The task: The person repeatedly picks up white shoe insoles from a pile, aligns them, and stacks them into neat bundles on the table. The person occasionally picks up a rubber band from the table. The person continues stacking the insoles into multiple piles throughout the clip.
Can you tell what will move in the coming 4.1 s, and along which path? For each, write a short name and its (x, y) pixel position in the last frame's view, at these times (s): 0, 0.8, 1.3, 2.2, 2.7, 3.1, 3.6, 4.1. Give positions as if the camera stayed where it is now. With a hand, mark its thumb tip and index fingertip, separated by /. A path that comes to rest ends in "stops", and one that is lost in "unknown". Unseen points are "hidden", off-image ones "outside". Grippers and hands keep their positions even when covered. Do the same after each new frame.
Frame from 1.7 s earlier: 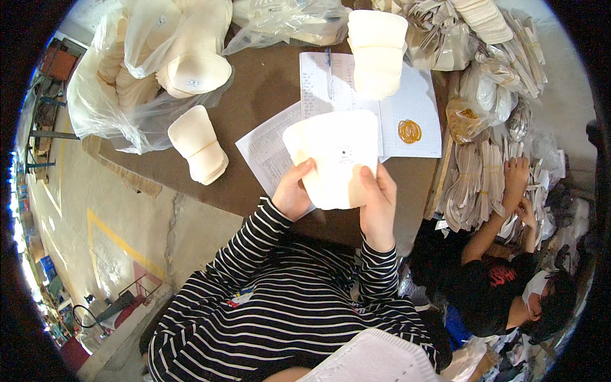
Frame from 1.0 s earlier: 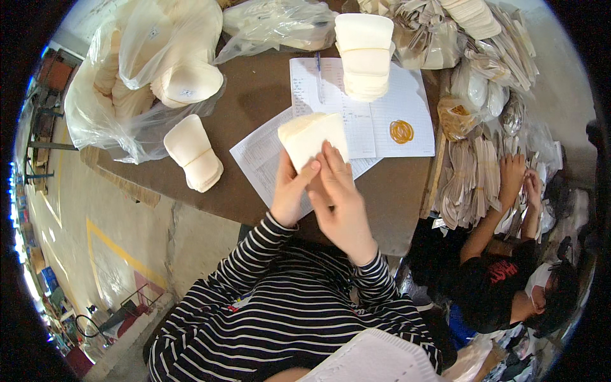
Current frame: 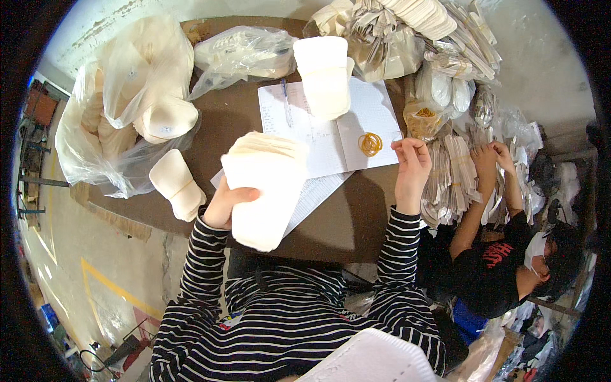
thick stack of white insoles: (264, 189) (302, 268) (262, 179) (271, 236) (282, 194) (317, 185) (373, 95) (358, 97)
yellow rubber band: (397, 138) (370, 169) (350, 191) (266, 240) (280, 204) (310, 190) (366, 99) (356, 98)
yellow rubber band: (181, 190) (181, 190) (181, 190) (181, 190) (181, 190) (181, 190) (181, 190) (194, 186)
left hand: (258, 191)/(264, 163) (320, 260)/(328, 213) (251, 180)/(260, 156) (275, 236)/(288, 217) (285, 190)/(282, 186) (306, 212)/(299, 167) (178, 187)/(167, 171) (191, 193)/(180, 187)
right hand: (402, 143)/(401, 139) (319, 279)/(293, 229) (477, 204)/(473, 207) (337, 220)/(298, 165) (316, 233)/(308, 231) (326, 177)/(338, 155) (385, 89)/(382, 88) (368, 112)/(372, 95)

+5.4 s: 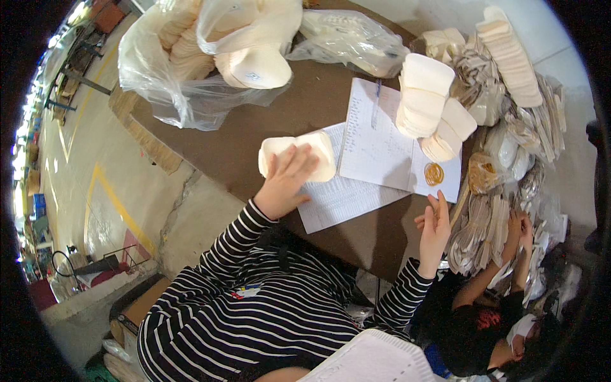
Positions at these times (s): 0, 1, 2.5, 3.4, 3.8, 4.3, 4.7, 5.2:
stack of stamped white insoles: hidden hidden (274, 99) (349, 169) (378, 220) (324, 104) (313, 98) (310, 100)
left hand: (302, 198)/(313, 156) (263, 157)/(265, 149) (256, 102)/(266, 89) (309, 169)/(321, 117) (352, 234)/(366, 178) (306, 109)/(301, 90) (295, 112)/(284, 88) (304, 123)/(301, 98)
right hand: (427, 208)/(437, 191) (322, 170)/(328, 160) (358, 194)/(364, 175) (361, 187)/(386, 166) (369, 244)/(431, 208) (381, 214)/(397, 187) (369, 225)/(374, 209) (359, 219)/(367, 198)

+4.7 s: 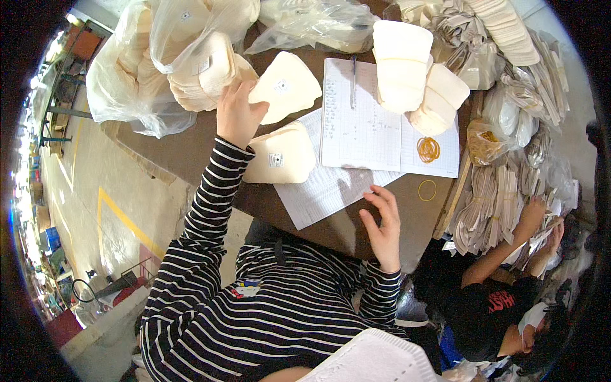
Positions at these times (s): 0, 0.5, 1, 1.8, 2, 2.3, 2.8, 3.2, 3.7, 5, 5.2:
thin stack of stamped white insoles: hidden (292, 91) (358, 208) (369, 205) (374, 187) (373, 178) (370, 166) stops
few stamped white insoles: hidden hidden hidden hidden (374, 205) (376, 200) (367, 211) (355, 217) stops
left hand: (268, 106)/(252, 84) (276, 117)/(269, 91) (330, 225)/(345, 196) (338, 207)/(344, 176) (340, 207)/(341, 179) (337, 199)/(338, 179) (336, 205)/(329, 187) (323, 210)/(319, 203) (316, 206)/(310, 202) (326, 206)/(319, 199) (325, 208)/(320, 202)
right hand: (362, 212)/(366, 195) (350, 208)/(355, 185) (348, 223)/(384, 173) (377, 217)/(399, 187) (373, 216)/(405, 188) (377, 208)/(402, 186) (372, 222)/(385, 209) (361, 226)/(371, 216) (368, 226)/(375, 225) (367, 239)/(375, 230) (367, 241)/(374, 231)

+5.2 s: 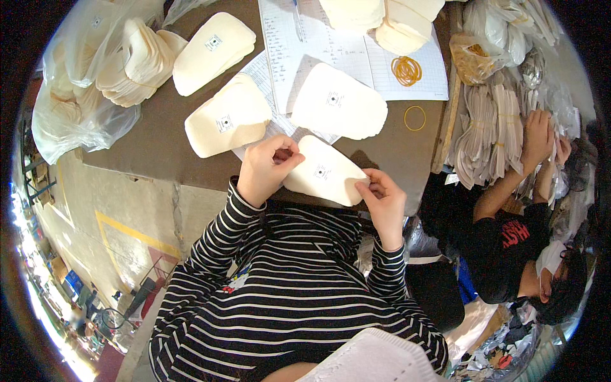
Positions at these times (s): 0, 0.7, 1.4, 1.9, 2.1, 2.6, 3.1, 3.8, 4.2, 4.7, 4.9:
small stack of white insoles: (227, 117) (227, 117) (239, 117) (293, 146) (306, 154) (305, 153) (297, 143) (296, 143) (296, 142) (300, 143) (301, 142)
few stamped white insoles: (324, 171) (324, 172) (298, 188) stops
left hand: (300, 158)/(293, 153) (296, 164)/(296, 157) (235, 121)/(217, 94) (248, 157)/(224, 103) (285, 170)/(280, 129) (290, 162)/(283, 131) (280, 151)/(257, 130) (270, 144)/(264, 134) (265, 144)/(258, 131) (249, 135)/(265, 138) (266, 141)/(266, 132)
right hand: (357, 185)/(363, 172) (344, 189)/(350, 163) (310, 189)/(304, 161) (324, 165)/(330, 142) (330, 170)/(337, 133) (331, 171)/(336, 143) (331, 166)/(333, 151) (332, 164)/(333, 153) (331, 163)/(331, 147) (331, 169)/(332, 157) (334, 169)/(335, 158)

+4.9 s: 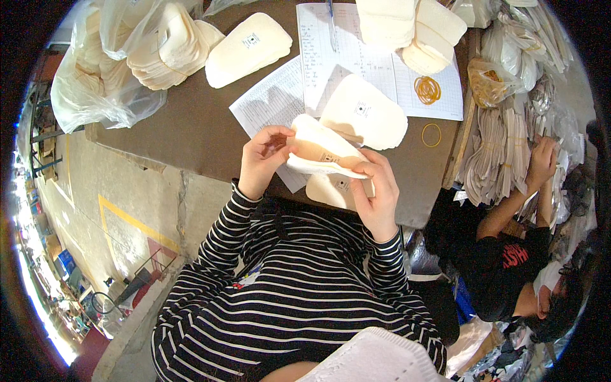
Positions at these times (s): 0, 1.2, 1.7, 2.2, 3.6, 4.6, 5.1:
small stack of white insoles: (326, 149) (296, 144) (341, 169) (349, 181) (333, 171) (333, 171) hidden
thin stack of stamped white insoles: (364, 111) (364, 111) (364, 111) (364, 111) (351, 138) (346, 115) (332, 174)
left hand: (290, 146)/(292, 136) (277, 150)/(274, 128) (303, 175)/(301, 144) (324, 188)/(316, 154) (319, 134)/(317, 88) (312, 116)/(308, 100) (300, 173)/(297, 162)
right hand: (353, 179)/(356, 168) (324, 159)/(324, 134) (379, 184)/(387, 155) (375, 195)/(387, 167) (373, 145)/(379, 132) (373, 135)/(385, 112) (363, 178)/(369, 159)

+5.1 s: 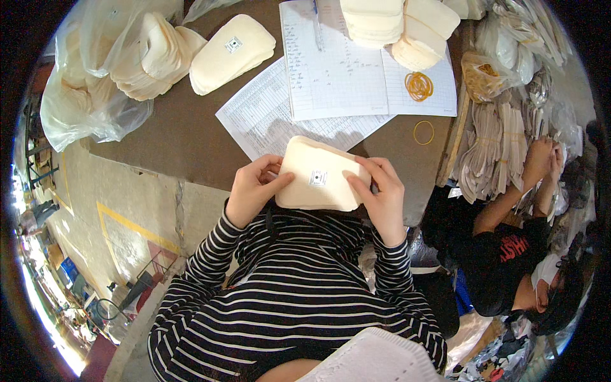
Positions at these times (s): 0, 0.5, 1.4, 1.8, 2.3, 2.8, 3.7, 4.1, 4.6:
left hand: (290, 176)/(287, 164) (300, 185)/(287, 132) (307, 197)/(332, 153) (309, 194)/(331, 151) (307, 193)/(329, 151) (310, 203)/(328, 152) (313, 193)/(329, 151) (305, 193)/(332, 152) (312, 191)/(333, 151)
right hand: (354, 178)/(360, 159) (330, 206)/(332, 159) (343, 184)/(356, 152) (357, 181)/(367, 173) (354, 179)/(361, 169) (360, 164)/(366, 159) (357, 185)/(366, 163) (356, 184)/(365, 178) (355, 181)/(370, 159)

